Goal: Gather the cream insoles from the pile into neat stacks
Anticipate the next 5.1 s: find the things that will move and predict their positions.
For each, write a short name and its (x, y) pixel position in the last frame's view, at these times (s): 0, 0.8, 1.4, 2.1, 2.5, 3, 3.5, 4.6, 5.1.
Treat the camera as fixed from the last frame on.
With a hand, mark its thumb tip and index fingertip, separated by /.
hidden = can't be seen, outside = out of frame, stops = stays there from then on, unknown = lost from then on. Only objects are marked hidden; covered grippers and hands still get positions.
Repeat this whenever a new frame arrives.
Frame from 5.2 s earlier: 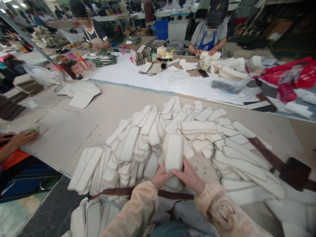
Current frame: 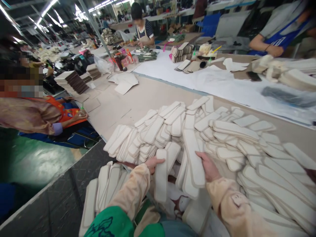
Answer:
stack of cream insoles: (190, 161) (179, 146) (185, 144) (220, 211) (234, 222) (239, 236) (198, 191) (197, 201) (198, 202)
left hand: (166, 160)/(166, 159) (175, 158)/(171, 146) (177, 144)/(178, 137) (221, 222)/(215, 206) outside outside (209, 198)/(205, 191) (207, 190)/(199, 179) (201, 179)/(198, 170)
right hand: (195, 152)/(193, 155) (174, 160)/(175, 152) (199, 169)/(198, 158) outside/(237, 231) outside outside (209, 206)/(214, 199) (213, 197)/(219, 189) (219, 189)/(227, 184)

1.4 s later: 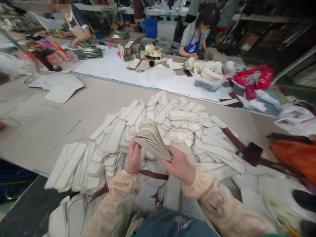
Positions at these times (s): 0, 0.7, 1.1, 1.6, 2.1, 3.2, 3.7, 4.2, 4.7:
stack of cream insoles: (152, 140) (191, 182) (199, 185) (204, 193) (173, 175) (174, 184) (175, 184) (174, 177) (174, 177)
left hand: (138, 144)/(139, 137) (188, 192)/(183, 182) (220, 219)/(215, 200) (215, 213)/(211, 196) (178, 178)/(175, 174) (176, 172)/(170, 166) (170, 165)/(167, 159) (164, 165)/(161, 154) (143, 168)/(145, 165)
right hand: (162, 159)/(159, 150) (201, 201)/(201, 190) (206, 208)/(209, 200) (206, 210)/(210, 202) (179, 184)/(182, 176) (181, 175)/(185, 166) (183, 167)/(188, 160) (178, 154)/(180, 146) (189, 119)/(191, 114)

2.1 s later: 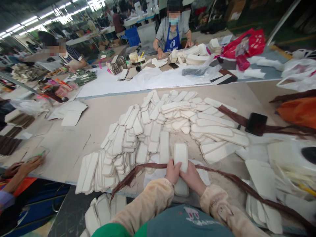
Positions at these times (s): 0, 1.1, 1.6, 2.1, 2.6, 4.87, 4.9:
stack of cream insoles: (181, 165) (183, 172) (183, 171) (182, 165) stops
stack of cream insoles: hidden hidden hidden hidden (143, 160) (171, 121) (171, 121)
left hand: (178, 163)/(176, 160) (175, 158)/(171, 155) (169, 153)/(166, 149) (165, 155)/(161, 147) (142, 160)/(145, 158) (166, 129)/(164, 127) (166, 129)/(164, 127)
right hand: (179, 168)/(182, 161) (181, 160)/(184, 152) (181, 152)/(186, 145) (174, 142)/(176, 135) (179, 108)/(180, 103) (173, 116)/(173, 108) (173, 115)/(173, 107)

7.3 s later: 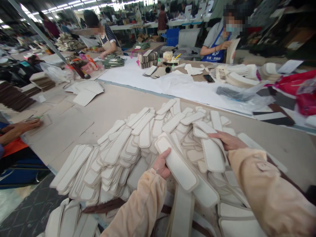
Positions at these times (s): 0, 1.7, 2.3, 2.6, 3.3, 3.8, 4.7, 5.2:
stack of cream insoles: (180, 166) outside outside outside outside outside outside outside
left hand: (170, 149)/(172, 150) outside outside/(202, 222) outside/(208, 229) outside outside outside (199, 221)/(189, 199)
right hand: (207, 135)/(203, 132) outside outside outside outside outside outside outside/(196, 215)

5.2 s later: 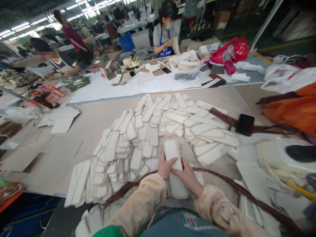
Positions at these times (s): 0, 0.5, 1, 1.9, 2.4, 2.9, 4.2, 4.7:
stack of cream insoles: (175, 168) (174, 168) (174, 170) (169, 157) stops
stack of cream insoles: hidden hidden (109, 146) (109, 146) (113, 146) (112, 146) (112, 156) (111, 170)
left hand: (176, 158)/(171, 152) (170, 157)/(164, 153) (168, 159)/(166, 157) (110, 146)/(108, 146) (114, 149)/(108, 149) (114, 150)/(111, 151) (117, 157)/(115, 157) (118, 177)/(115, 168)
right hand: (174, 168)/(177, 158) (174, 166)/(180, 157) (179, 166)/(172, 162) (137, 150)/(139, 148) unknown

